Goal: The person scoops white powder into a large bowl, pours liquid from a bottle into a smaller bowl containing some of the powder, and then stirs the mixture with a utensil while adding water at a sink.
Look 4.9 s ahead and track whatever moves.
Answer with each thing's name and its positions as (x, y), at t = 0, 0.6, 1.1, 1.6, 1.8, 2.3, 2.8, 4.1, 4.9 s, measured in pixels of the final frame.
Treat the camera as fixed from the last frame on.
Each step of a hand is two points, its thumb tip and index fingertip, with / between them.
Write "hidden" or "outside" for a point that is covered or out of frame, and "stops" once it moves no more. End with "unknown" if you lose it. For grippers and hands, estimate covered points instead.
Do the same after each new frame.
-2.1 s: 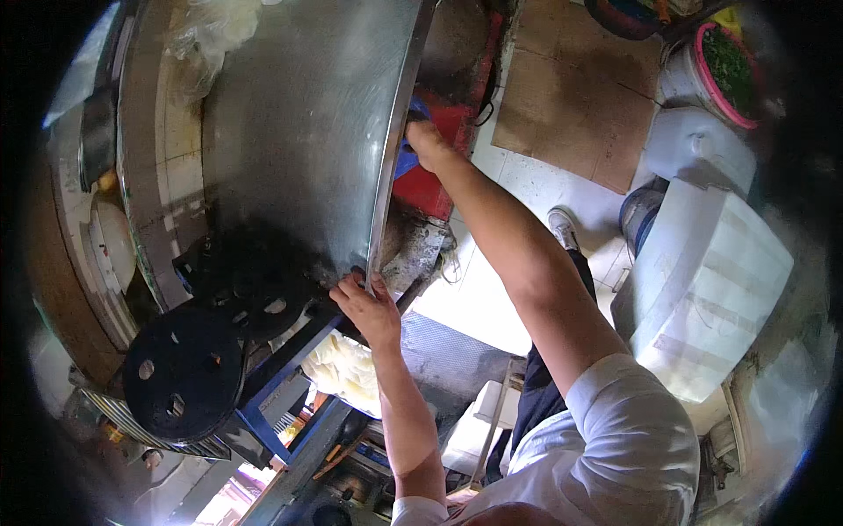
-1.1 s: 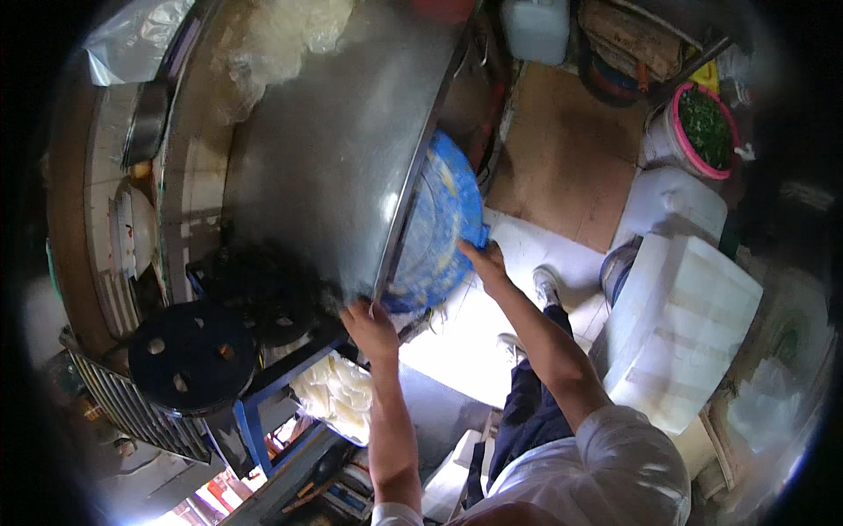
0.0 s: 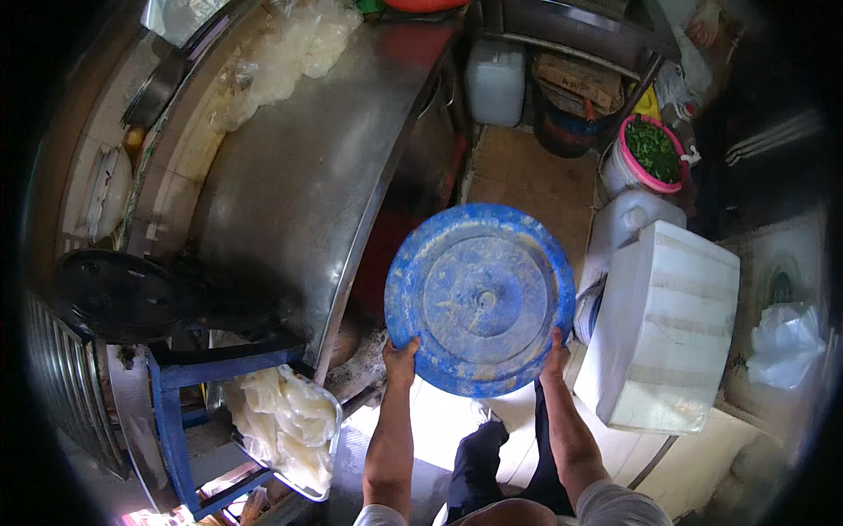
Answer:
blue plastic bucket: (479, 335) (481, 366) (479, 378) (488, 377) (488, 372) (460, 303) stops
blue plastic lid: (482, 300) (479, 337) (392, 272) (401, 259) stops
large metal bowl of flour: hidden hidden (483, 323) (485, 324) (487, 325) (494, 331) (481, 385) (458, 413) (458, 430)
left hand: (419, 340)/(410, 330) (432, 387)/(419, 379) (346, 324)/(352, 314) (405, 343)/(398, 338) (420, 333)/(407, 324) (466, 392)/(467, 396) (488, 452)/(483, 439) (460, 483)/(452, 475) (457, 492)/(443, 487)
right hand: (556, 329)/(552, 332) (543, 368)/(564, 352) (535, 359)/(546, 344) (533, 328)/(543, 307) (538, 324)/(539, 310) (553, 323)/(554, 316) (550, 420)/(549, 412) (520, 452)/(517, 442) (508, 319)/(518, 308)

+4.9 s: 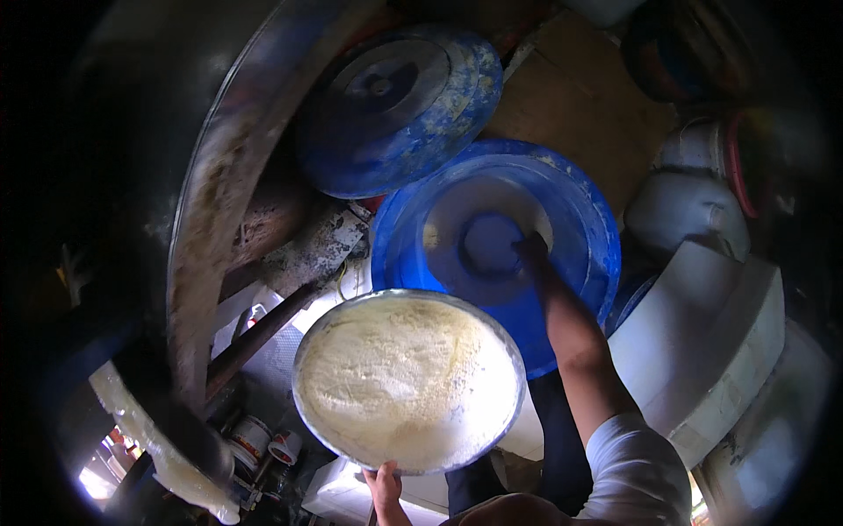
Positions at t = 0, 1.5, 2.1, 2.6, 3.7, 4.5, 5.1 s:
large metal bowl of flour: (408, 381) (408, 384) (417, 372) (419, 366) (422, 366) (414, 385) (415, 376)
small metal bowl: (491, 245) (452, 266) (535, 199) (457, 337) (468, 333) (491, 240) (477, 271)
left hand: (391, 464)/(375, 448) (390, 470)/(378, 454) (399, 448)/(392, 430) (415, 440)/(414, 424) (416, 439)/(416, 425) (408, 465)/(397, 448) (412, 461)/(402, 442)
right hand: (512, 245)/(528, 235) (477, 279)/(480, 254) (573, 247)/(564, 235) (503, 369)/(502, 328) (540, 350)/(555, 305) (503, 252)/(505, 234) (496, 277)/(490, 257)

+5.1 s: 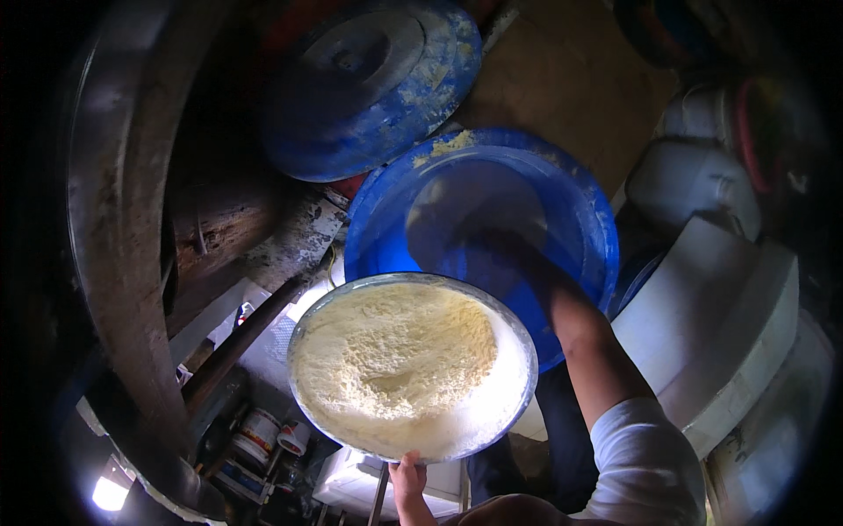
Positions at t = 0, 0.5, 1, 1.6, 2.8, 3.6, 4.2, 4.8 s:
large metal bowl of flour: (412, 367) (416, 354) (418, 348) (423, 342) (425, 343) (414, 387) (417, 359) (417, 346)
small metal bowl: (472, 250) (505, 254) (551, 215) (425, 374) (536, 253) (440, 231) (499, 265) (546, 240)
left hand: (416, 456)/(404, 436) (417, 444)/(409, 426) (420, 438)/(414, 421) (425, 427)/(423, 411) (427, 432)/(424, 417) (418, 464)/(410, 451) (419, 448)/(406, 427) (420, 437)/(413, 419)
right hand: (492, 254)/(484, 234) (532, 255)/(523, 226) (599, 233)/(588, 224) (482, 394)/(477, 362) (595, 304)/(624, 247) (476, 226)/(472, 214) (520, 248)/(504, 233) (601, 225)/(578, 196)

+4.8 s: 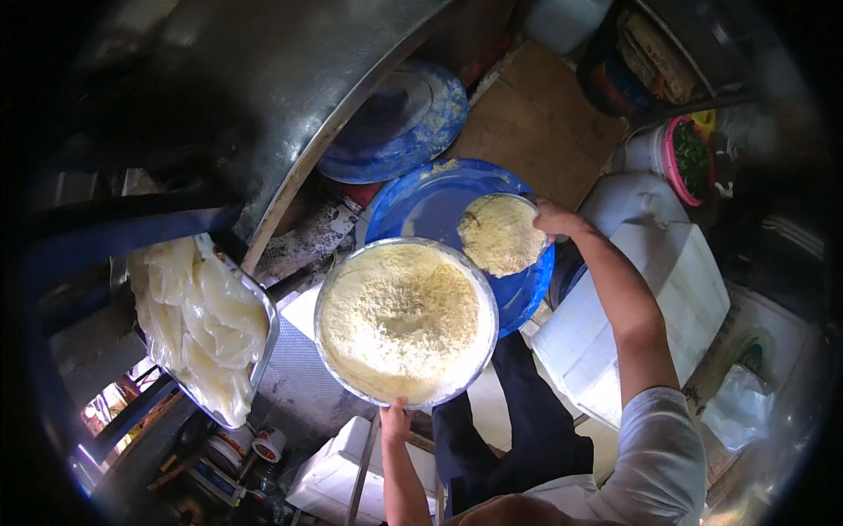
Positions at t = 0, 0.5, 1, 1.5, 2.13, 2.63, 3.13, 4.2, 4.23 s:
large metal bowl of flour: (406, 322) (409, 316) (412, 312) (410, 312) (415, 312) (412, 318) (397, 350) (405, 327) (405, 327)
small metal bowl: (503, 234) (509, 249) (410, 306) (391, 339) (408, 324) (485, 219) (457, 219) (476, 242) (478, 239)
left hand: (404, 399)/(398, 386) (405, 393)/(401, 380) (410, 387)/(407, 375) (413, 383)/(407, 369) (415, 381)/(408, 367) (407, 396)/(401, 383) (400, 415)/(385, 401) (404, 403)/(395, 388) (404, 403)/(396, 387)
right hand: (539, 222)/(526, 206) (553, 253)/(545, 243) (453, 322)/(441, 291) (440, 347)/(418, 319) (464, 347)/(451, 303) (508, 231)/(499, 205) (454, 227)/(450, 217) (501, 250)/(494, 230) (505, 246)/(497, 225)

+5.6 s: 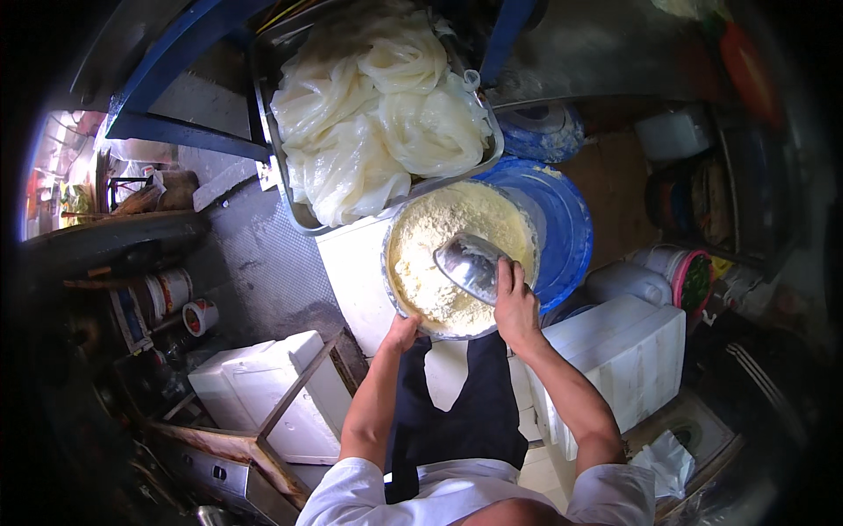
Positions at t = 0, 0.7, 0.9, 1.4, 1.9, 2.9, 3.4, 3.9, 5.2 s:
large metal bowl of flour: (457, 259) (459, 260) (459, 261) (458, 259) (456, 260) (450, 267) (420, 283) (400, 298) (451, 263)
small metal bowl: (472, 266) (498, 256) (495, 261) (486, 268) (515, 242) (576, 228) (515, 202) (502, 229) (578, 232)
left hand: (422, 318)/(420, 302) (424, 316)/(422, 303) (424, 315)/(420, 303) (422, 316)/(419, 303) (422, 317)/(420, 303) (409, 323)/(409, 309) (392, 335)/(385, 318) (382, 348)/(376, 329) (411, 320)/(412, 304)
right hand: (504, 288)/(508, 260) (525, 288)/(535, 255) (525, 294)/(533, 260) (515, 306)/(523, 267) (537, 283)/(557, 245) (586, 258)/(607, 237) (515, 212)/(514, 201) (509, 236)/(511, 232) (598, 259)/(592, 256)

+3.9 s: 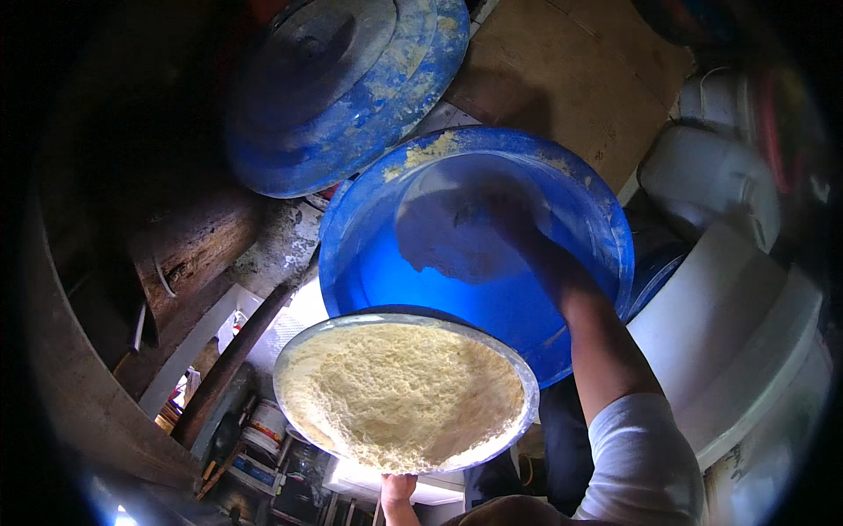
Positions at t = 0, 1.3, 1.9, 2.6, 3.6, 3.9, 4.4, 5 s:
large metal bowl of flour: (406, 392) (417, 355) (421, 347) (416, 355) (419, 355) (417, 354) stops
small metal bowl: (477, 204) (577, 233) (411, 437) (399, 487) (391, 494) (392, 502) (407, 506) (557, 302)
left hand: (413, 465)/(399, 446) (418, 438)/(411, 414) (426, 424)/(423, 404) stops
right hand: (493, 206)/(492, 197) (646, 270)/(633, 253) (484, 469)/(476, 447) (472, 506)/(446, 505) (469, 514)/(452, 523) (479, 513)/outside (488, 519)/outside (603, 339)/(648, 298)

